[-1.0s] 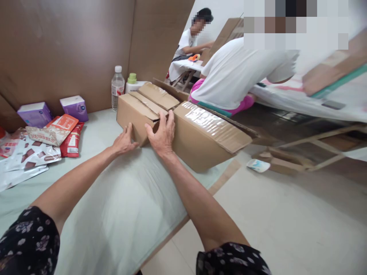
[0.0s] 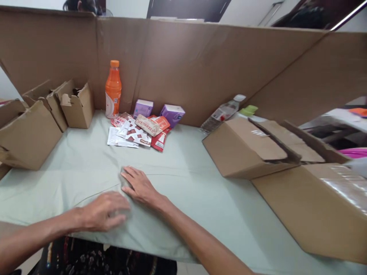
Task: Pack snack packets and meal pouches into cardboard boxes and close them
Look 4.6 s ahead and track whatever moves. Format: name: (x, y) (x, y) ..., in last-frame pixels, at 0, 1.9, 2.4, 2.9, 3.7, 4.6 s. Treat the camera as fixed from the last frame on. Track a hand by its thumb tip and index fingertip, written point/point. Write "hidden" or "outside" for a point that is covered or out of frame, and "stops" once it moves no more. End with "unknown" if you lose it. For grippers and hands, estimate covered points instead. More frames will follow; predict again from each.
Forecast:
open cardboard box with torn flaps: (28, 137) (116, 168) (118, 161) (122, 165) stops
orange Three Squirrels snack packet: (152, 125) (159, 134) (174, 180) (174, 183) (212, 255) (292, 95)
left hand: (125, 218)/(131, 213) (88, 190)/(111, 182) (94, 174)/(102, 171) (127, 240)/(146, 250) (197, 236)/(181, 218) (99, 173)/(108, 166)
right hand: (125, 186)/(121, 174) (171, 152)/(168, 152) (210, 189)/(206, 183) (193, 202)/(200, 208) outside/(237, 272) (192, 147)/(190, 141)

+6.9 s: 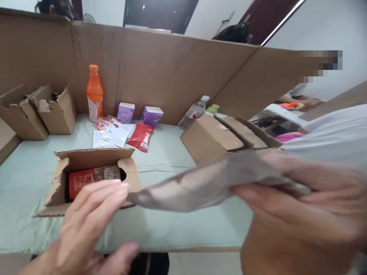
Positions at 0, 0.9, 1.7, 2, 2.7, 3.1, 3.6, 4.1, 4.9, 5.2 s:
open cardboard box with torn flaps: (92, 180) (93, 186) (95, 187) (95, 184) (96, 186) (98, 186) (100, 186) stops
white meal pouch with brown squares: hidden (181, 155) (101, 184) (94, 184) (94, 177) (98, 179) (99, 178) (94, 182) (93, 186) (99, 191)
left hand: (117, 229)/(124, 197) (88, 212)/(96, 210) (76, 204)/(80, 207) (76, 206)/(82, 207) (71, 208)/(81, 207) (75, 208)/(83, 208) (74, 205)/(82, 206) (72, 207)/(81, 206) (76, 213)/(82, 208) (83, 213)/(88, 204)

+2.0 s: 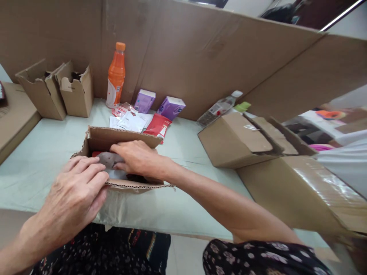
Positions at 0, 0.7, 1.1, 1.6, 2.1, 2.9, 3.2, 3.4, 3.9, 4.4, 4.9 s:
open cardboard box with torn flaps: (123, 162) (123, 164) (125, 165) (126, 165) (127, 166) (127, 167) (129, 165) (132, 165) (125, 172) (123, 170) (121, 173)
white meal pouch with brown squares: (112, 164) (111, 159) (115, 160) (115, 160) (111, 163) (112, 166) (118, 172) (119, 171) (120, 178) (120, 174) (120, 172)
left hand: (105, 180)/(108, 182) (98, 181)/(106, 182) (101, 181)/(108, 183) (100, 179)/(107, 181) (98, 181)/(105, 181) (103, 186)/(107, 183) (112, 187)/(113, 180) (113, 184)/(113, 177) (112, 169)/(112, 167) (108, 168)/(114, 157) (106, 165)/(111, 165)
right hand: (115, 165)/(112, 156) (122, 163)/(124, 155) (129, 163)/(136, 157) (127, 166)/(129, 159) (124, 169)/(126, 149) (124, 173)/(128, 171) (123, 175)/(125, 169) (125, 174)/(124, 166) (127, 175)/(127, 178) (128, 172)/(130, 179) (128, 174)/(115, 154)

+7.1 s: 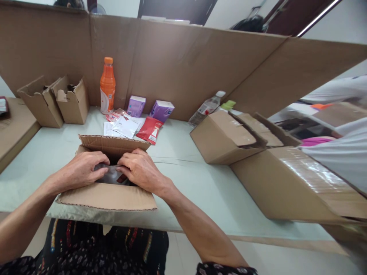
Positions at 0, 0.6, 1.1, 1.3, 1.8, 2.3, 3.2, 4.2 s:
white meal pouch with brown label: (125, 127) (125, 127) (125, 127) (125, 127) (125, 127) (125, 127) (129, 128) (150, 150)
left hand: (105, 168)/(109, 168) (105, 170)/(109, 170) (104, 167)/(109, 168) (103, 168)/(105, 168) (102, 171)/(104, 172) (102, 174)/(102, 181) (105, 171)/(100, 181) (99, 170)/(101, 175)
right hand: (116, 167)/(117, 169) (116, 169)/(118, 171) (117, 169)/(118, 171) (117, 169)/(119, 172) (116, 171)/(117, 175) (149, 131)/(146, 137) (134, 135)/(138, 128) (153, 155)/(155, 153)

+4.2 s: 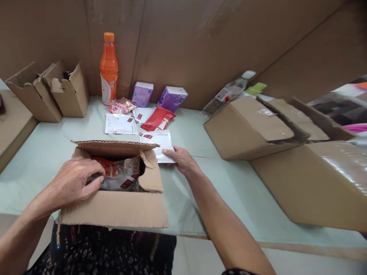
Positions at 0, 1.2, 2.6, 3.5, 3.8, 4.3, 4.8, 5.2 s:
white meal pouch with brown label: (157, 145) (128, 180) (109, 177) (110, 177) (111, 176) (111, 181) stops
left hand: (100, 174)/(102, 179) (96, 179)/(104, 183) (93, 177)/(104, 164) (102, 174)/(102, 175) (100, 174)/(101, 176) (99, 177)/(102, 178) (98, 178)/(103, 176) (99, 177)/(105, 167)
right hand: (161, 151)/(162, 148) (145, 182)/(148, 194) (126, 183)/(128, 187) (119, 176)/(111, 175) (117, 176)/(113, 176) (118, 176)/(114, 179) (118, 177)/(116, 180) (119, 175)/(118, 179)

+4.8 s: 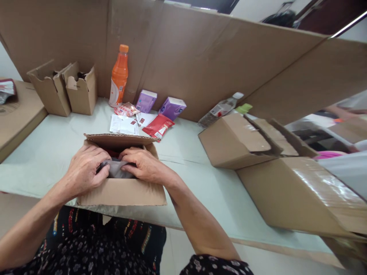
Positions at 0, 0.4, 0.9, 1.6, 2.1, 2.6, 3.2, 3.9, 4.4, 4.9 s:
open cardboard box with torn flaps: (120, 171) (120, 172) (120, 174) (120, 179) (120, 176) (120, 172) (120, 174) (121, 167) (117, 162) (179, 184)
white meal pouch with brown label: (117, 169) (117, 169) (117, 170) (117, 176) (118, 173) (117, 169) (117, 171) (122, 165) (121, 161) (121, 161)
left hand: (106, 164)/(109, 164) (107, 163)/(112, 156) (107, 165)/(111, 159) (106, 170)/(109, 166) (106, 167)/(109, 166) (107, 164)/(110, 163) (107, 165)/(110, 164) (106, 160)/(110, 161) unknown
right hand: (122, 167)/(120, 170) (123, 165)/(122, 169) (124, 166)/(123, 171) (123, 169)/(121, 174) (123, 168)/(121, 171) (122, 165)/(121, 169) (123, 166)/(120, 170) (132, 160)/(128, 157) (158, 150)/(158, 134) (237, 178)/(219, 168)

